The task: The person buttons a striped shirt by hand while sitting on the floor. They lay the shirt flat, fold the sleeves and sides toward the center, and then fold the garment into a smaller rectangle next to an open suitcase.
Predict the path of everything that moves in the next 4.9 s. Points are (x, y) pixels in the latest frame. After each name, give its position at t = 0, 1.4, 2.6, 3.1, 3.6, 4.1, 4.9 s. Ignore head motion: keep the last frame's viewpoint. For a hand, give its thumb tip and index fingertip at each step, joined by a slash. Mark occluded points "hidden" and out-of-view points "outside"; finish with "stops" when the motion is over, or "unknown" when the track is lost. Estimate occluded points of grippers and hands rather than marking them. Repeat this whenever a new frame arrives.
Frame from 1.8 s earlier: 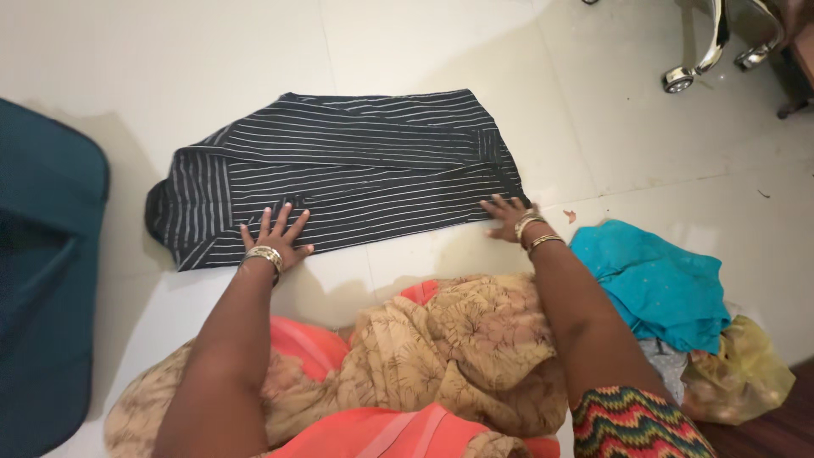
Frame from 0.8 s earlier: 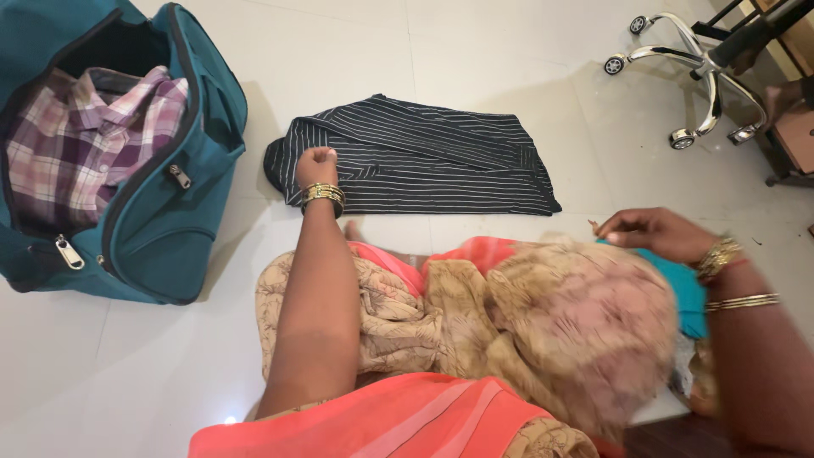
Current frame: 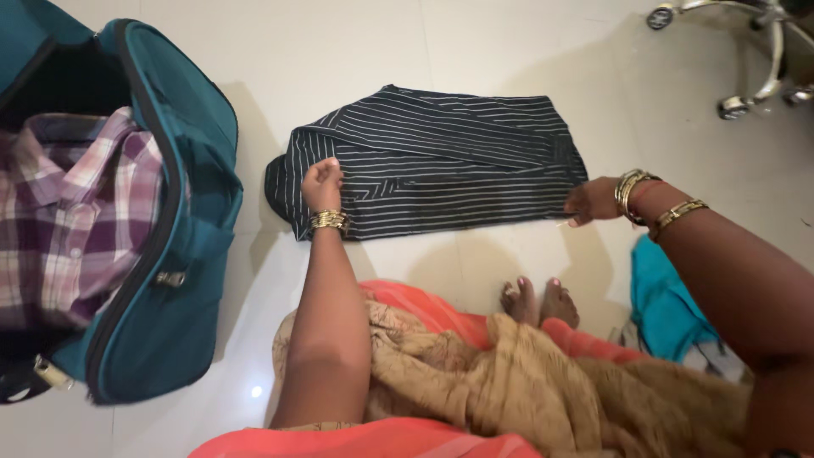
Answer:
black shirt with white stripes: (430, 165) (411, 207) (414, 219) stops
left hand: (336, 162)/(334, 161) (344, 181)/(347, 190) (352, 190)/(340, 199) (370, 197)/(324, 176) (379, 192)/(376, 187) (393, 208)/(381, 188) (393, 208)/(393, 197)
right hand: (566, 220)/(565, 204) (441, 195)/(436, 184) (588, 189)/(576, 194) (557, 163)/(566, 165) (564, 191)/(571, 188) (550, 192)/(563, 187) (548, 196)/(567, 183)

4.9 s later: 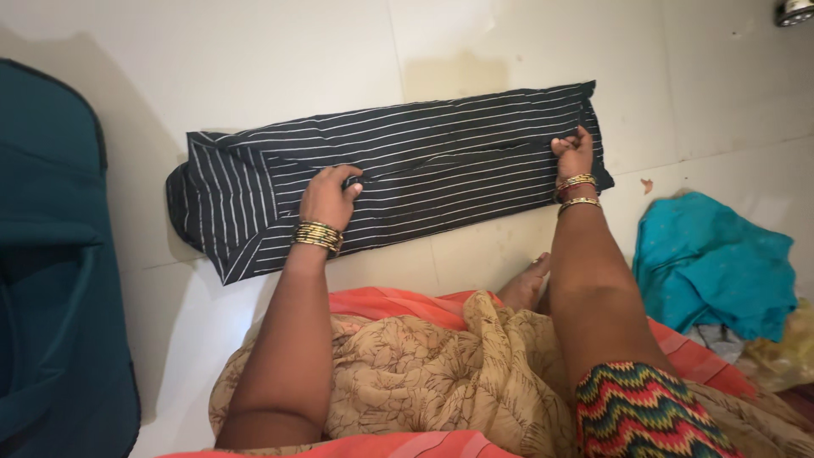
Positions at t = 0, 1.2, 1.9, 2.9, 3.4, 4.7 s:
left hand: (361, 186)/(359, 172) (368, 190)/(353, 179) (357, 179)/(349, 178) (375, 191)/(376, 160) (373, 194)/(370, 158) (206, 142)/(192, 137)
right hand: (552, 139)/(576, 121) (557, 158)/(573, 152) (565, 143)/(572, 137) (549, 147)/(575, 123) (420, 165)/(440, 121) (382, 191)/(391, 151)

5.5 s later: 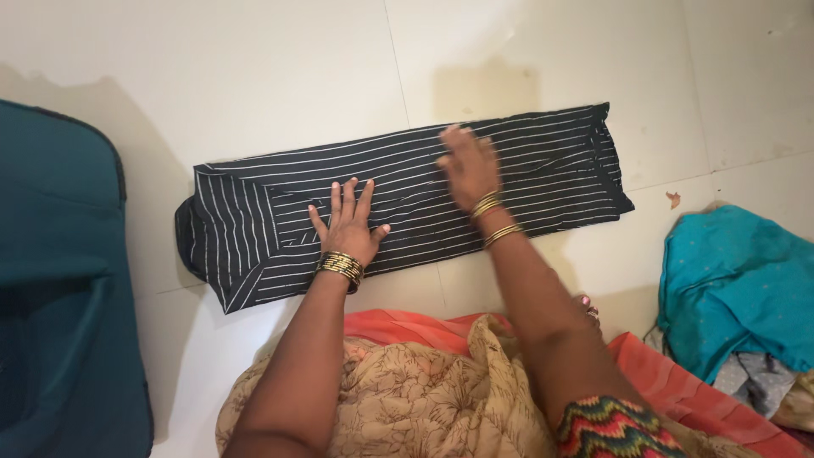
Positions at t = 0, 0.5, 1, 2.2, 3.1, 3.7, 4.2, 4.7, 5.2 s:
black shirt with white stripes: (407, 204) (407, 204) (407, 204) (407, 204) (402, 186) (415, 183) stops
left hand: (391, 226)/(371, 181) (388, 216)/(372, 182) (383, 213)/(371, 179) (380, 205)/(371, 173) (278, 222)/(273, 224) (273, 225)/(272, 214) (389, 201)/(370, 167) (318, 180)/(284, 163) (387, 199)/(368, 165)
right hand: (442, 162)/(446, 134) (467, 157)/(489, 130) (547, 137)/(570, 114) (427, 190)/(449, 155) (434, 172)/(458, 140) (433, 173)/(456, 142) (431, 178)/(454, 146) (429, 184)/(455, 150) (432, 192)/(452, 154)

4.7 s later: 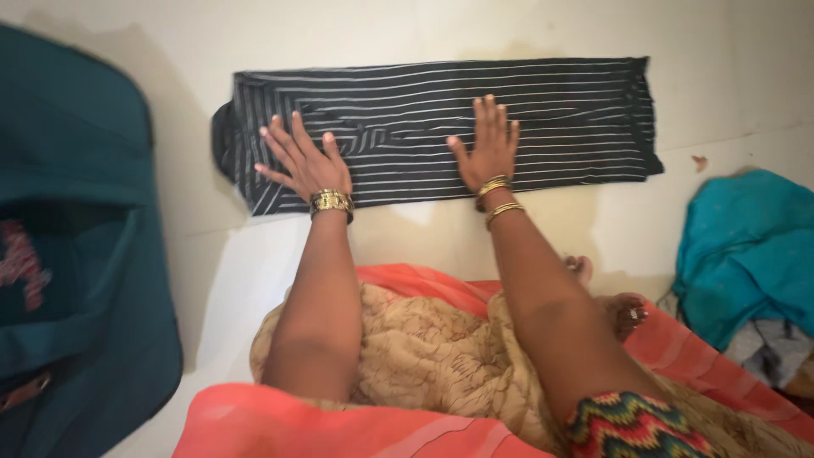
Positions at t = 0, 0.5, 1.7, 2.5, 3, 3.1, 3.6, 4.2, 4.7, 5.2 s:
black shirt with white stripes: (443, 132) (443, 132) (415, 133) stops
left hand: (333, 130)/(298, 112) (404, 150)/(384, 114) (406, 155)/(383, 120) (407, 159)/(385, 123) (399, 149)/(356, 111) (398, 151)/(357, 113) (388, 138)/(362, 105) (370, 136)/(347, 105) stops
right hand: (448, 136)/(477, 99) (451, 144)/(473, 102) (622, 170)/(629, 173) (626, 161)/(646, 148) (465, 107)/(472, 72) (545, 86)/(564, 51) (442, 122)/(464, 85) (408, 141)/(424, 99) (516, 104)/(538, 69) (509, 102)/(531, 67)

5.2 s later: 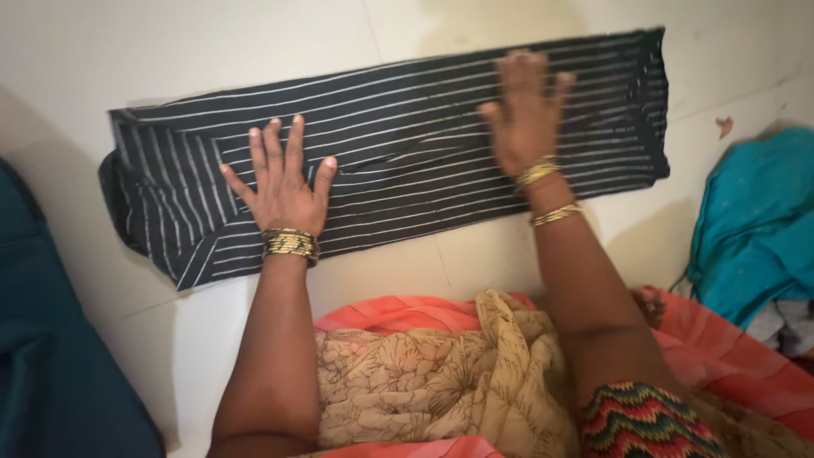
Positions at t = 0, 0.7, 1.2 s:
right hand: (488, 102)/(511, 58) (459, 112)/(485, 61) (574, 103)/(610, 73)

